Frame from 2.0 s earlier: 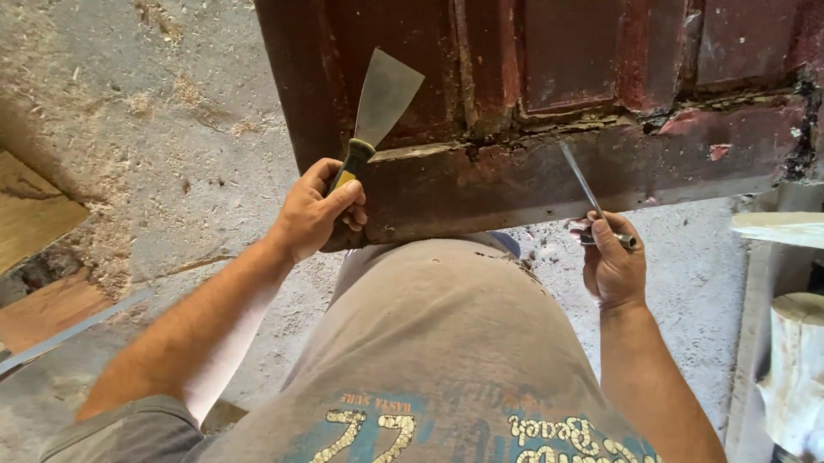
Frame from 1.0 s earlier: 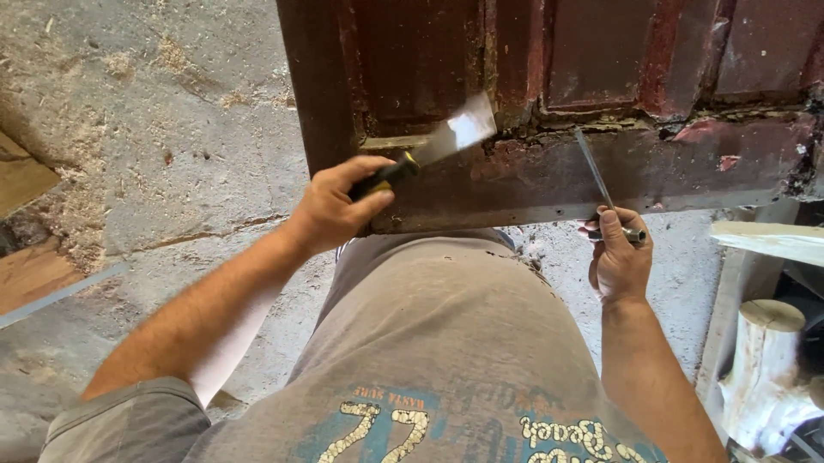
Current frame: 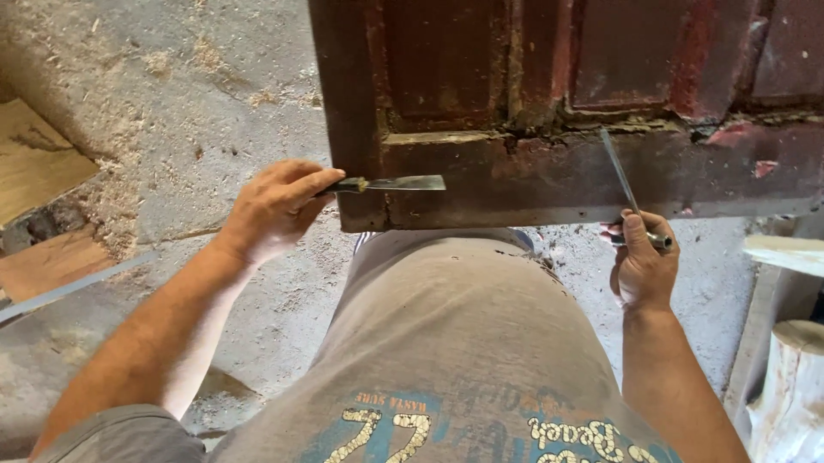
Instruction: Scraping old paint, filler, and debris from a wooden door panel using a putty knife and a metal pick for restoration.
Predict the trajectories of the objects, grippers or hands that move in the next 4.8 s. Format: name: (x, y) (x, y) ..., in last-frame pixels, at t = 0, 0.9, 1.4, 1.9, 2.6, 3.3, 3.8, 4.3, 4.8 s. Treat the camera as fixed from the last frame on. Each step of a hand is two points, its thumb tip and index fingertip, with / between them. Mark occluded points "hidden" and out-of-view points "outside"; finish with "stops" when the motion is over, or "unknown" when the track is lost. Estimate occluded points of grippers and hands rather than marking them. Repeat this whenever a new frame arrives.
putty knife with black and yellow handle: (372, 184) (348, 171) (400, 167) (464, 172) (464, 168) (449, 131) (398, 52) (485, 133) (529, 133)
metal pick with socket T-handle: (628, 193) (629, 191) (630, 194) (631, 197) (629, 195) (630, 195) (631, 199) (642, 212) (663, 199)
left hand: (329, 198)/(340, 175) (306, 182)/(313, 165) (360, 180)/(367, 161) (424, 183)/(432, 163) (429, 179)/(434, 160) (415, 158)/(413, 142) (385, 104)/(386, 91) (447, 152)/(457, 126) (491, 154)/(508, 125)
right hand: (632, 215)/(629, 215) (632, 215)/(629, 214) (634, 215)/(629, 214) (631, 217)/(626, 215) (632, 217)/(626, 214) (633, 218)/(628, 215) (633, 218)/(626, 217) (654, 236)/(641, 228) (673, 220)/(665, 213)

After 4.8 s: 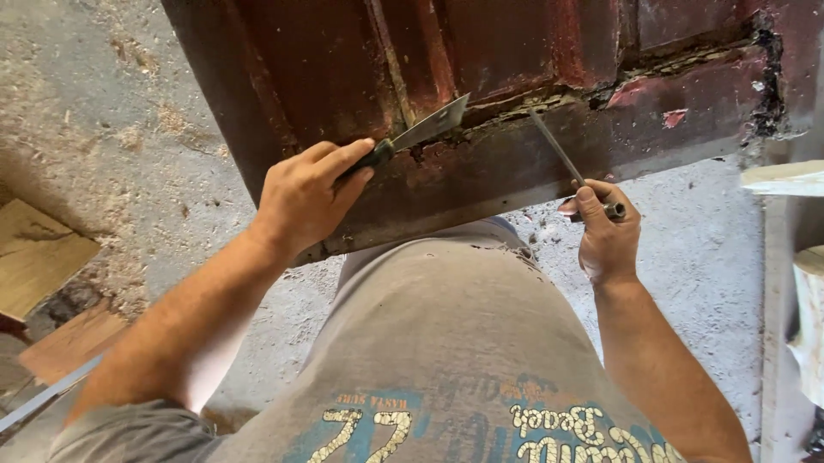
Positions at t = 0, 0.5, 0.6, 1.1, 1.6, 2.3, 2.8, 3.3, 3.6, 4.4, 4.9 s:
putty knife with black and yellow handle: (399, 143) (427, 137) (426, 125) (417, 131) (401, 130) (443, 103) (404, 116) (370, 135) (368, 144) (368, 143) (360, 143)
metal pick with socket T-handle: (572, 168) (571, 163) (561, 168) (565, 150) (604, 148) (600, 152) (571, 144) (545, 108) (543, 140) (544, 106) (536, 160)
left hand: (370, 170)/(375, 140) (386, 156)/(395, 133) (384, 148)/(389, 124) (384, 150)/(390, 128) (371, 155)/(373, 128) (403, 123)/(414, 105) (374, 148)/(375, 123) (345, 170)/(345, 145) (343, 178)/(342, 151) stops
right hand: (584, 188)/(579, 182) (577, 182)/(572, 178) (572, 182)/(569, 178) (577, 161)/(573, 167) (628, 162)/(619, 171) (626, 164)/(618, 165) (577, 160)/(588, 148) (558, 109)/(571, 106) (541, 154)/(559, 150) (565, 128)/(561, 112) (530, 208)/(525, 194)

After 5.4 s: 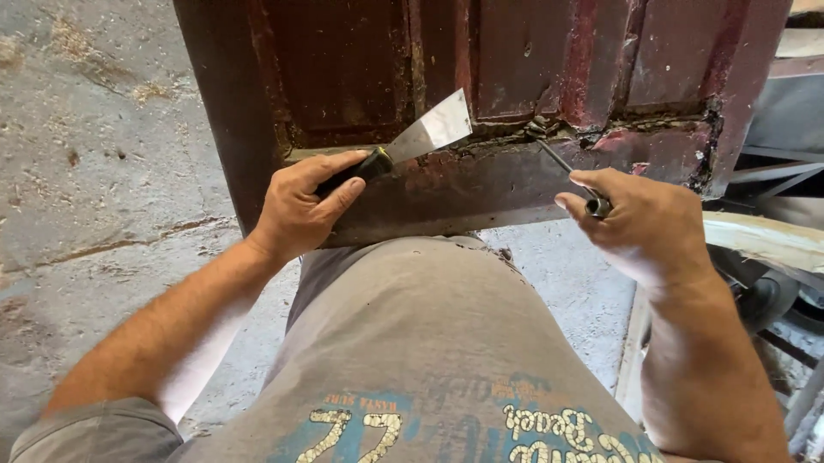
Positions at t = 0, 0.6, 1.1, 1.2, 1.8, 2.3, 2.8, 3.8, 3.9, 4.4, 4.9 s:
metal pick with socket T-handle: (568, 170) (552, 193) (574, 182) (574, 179) (572, 185) (541, 191) (533, 189) (552, 183) (519, 197) (569, 182) (563, 168)
right hand: (561, 199)/(577, 172) (525, 228)/(550, 195) (564, 219)/(570, 205) (565, 215)/(569, 205) (560, 223)/(566, 225) (537, 213)/(541, 240) (530, 216)/(532, 227) (543, 211)/(538, 228) (527, 225)/(526, 241) (577, 219)/(580, 184) (608, 199)/(565, 175)

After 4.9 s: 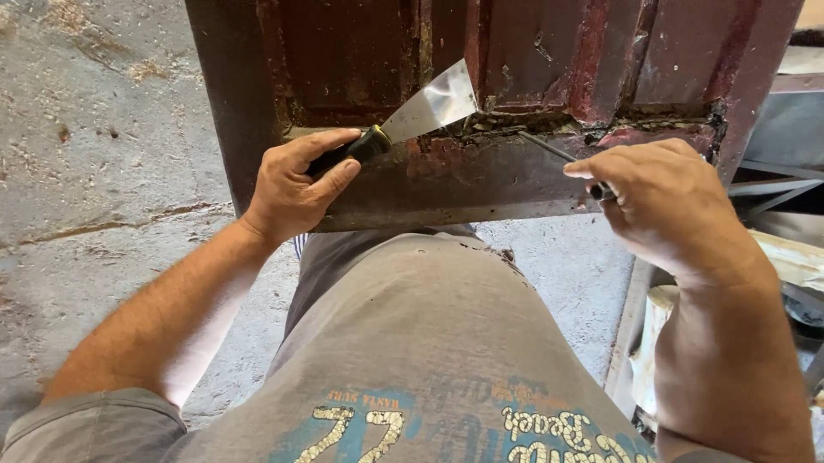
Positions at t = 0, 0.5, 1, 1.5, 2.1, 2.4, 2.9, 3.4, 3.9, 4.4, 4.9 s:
metal pick with socket T-handle: (566, 158) (541, 185) (573, 177) (571, 179) (540, 174) (539, 158) (528, 177) (548, 181) (543, 159) (543, 166) (529, 171)
right hand: (611, 192)/(569, 165) (541, 229)/(536, 214) (571, 206)/(575, 195) (573, 205)/(575, 195) (570, 221)/(544, 185) (594, 192)/(543, 159) (544, 217)/(540, 193) (552, 211)/(558, 187) (556, 175)/(546, 148) (550, 183)/(553, 168) (539, 182)/(536, 171)

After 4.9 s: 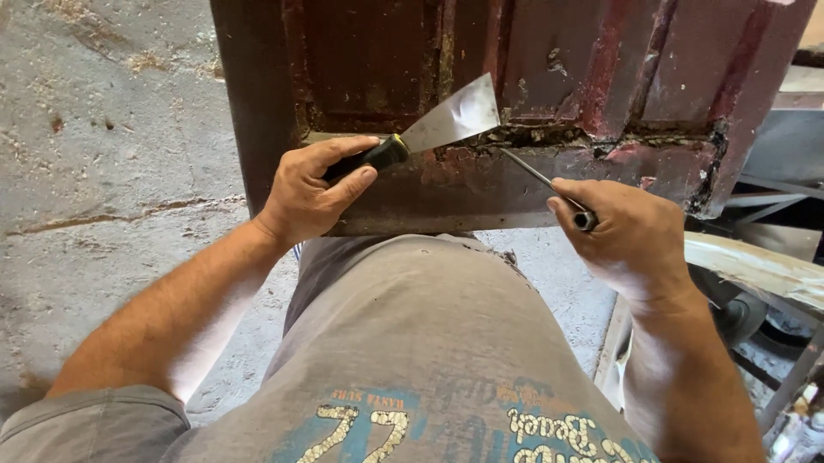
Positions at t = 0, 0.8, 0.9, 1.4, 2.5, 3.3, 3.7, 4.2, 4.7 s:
putty knife with black and yellow handle: (416, 138) (417, 139) (418, 138) (416, 136) (418, 137) (416, 136) (416, 136) (415, 128) (445, 120)
metal pick with socket T-handle: (547, 184) (518, 199) (520, 199) (517, 202) (600, 198) (522, 201) (569, 204) (595, 195) (575, 223)
left hand: (374, 165)/(377, 134) (377, 167)/(380, 137) (377, 167)/(380, 136) (374, 168)/(377, 135) (376, 169)/(378, 138) (376, 168)/(379, 139) (375, 168)/(378, 140) (378, 167)/(380, 138) (422, 142)/(432, 117)
right hand: (557, 195)/(554, 184) (512, 231)/(524, 203) (518, 233)/(529, 207) (524, 229)/(525, 210) (597, 229)/(600, 210) (532, 226)/(530, 211) (573, 233)/(568, 221) (595, 222)/(597, 212) (575, 247)/(579, 239)

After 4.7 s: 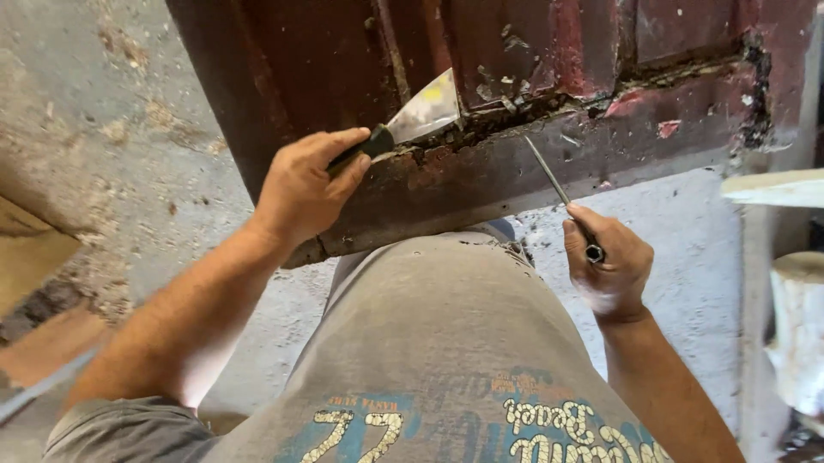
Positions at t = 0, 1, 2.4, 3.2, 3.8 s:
putty knife with black and yellow handle: (397, 130) (439, 110) (273, 65) stops
metal pick with socket T-handle: (563, 195) (529, 207) (326, 181) (320, 167) (320, 167)
left hand: (367, 156)/(369, 132) (404, 125)/(408, 109) (308, 192)/(285, 157) (324, 212)/(321, 193) (341, 202)/(340, 186)
right hand: (564, 220)/(565, 211) (554, 225)/(541, 217) (347, 226)/(334, 217) (504, 101)/(501, 81) (523, 130)/(540, 100)

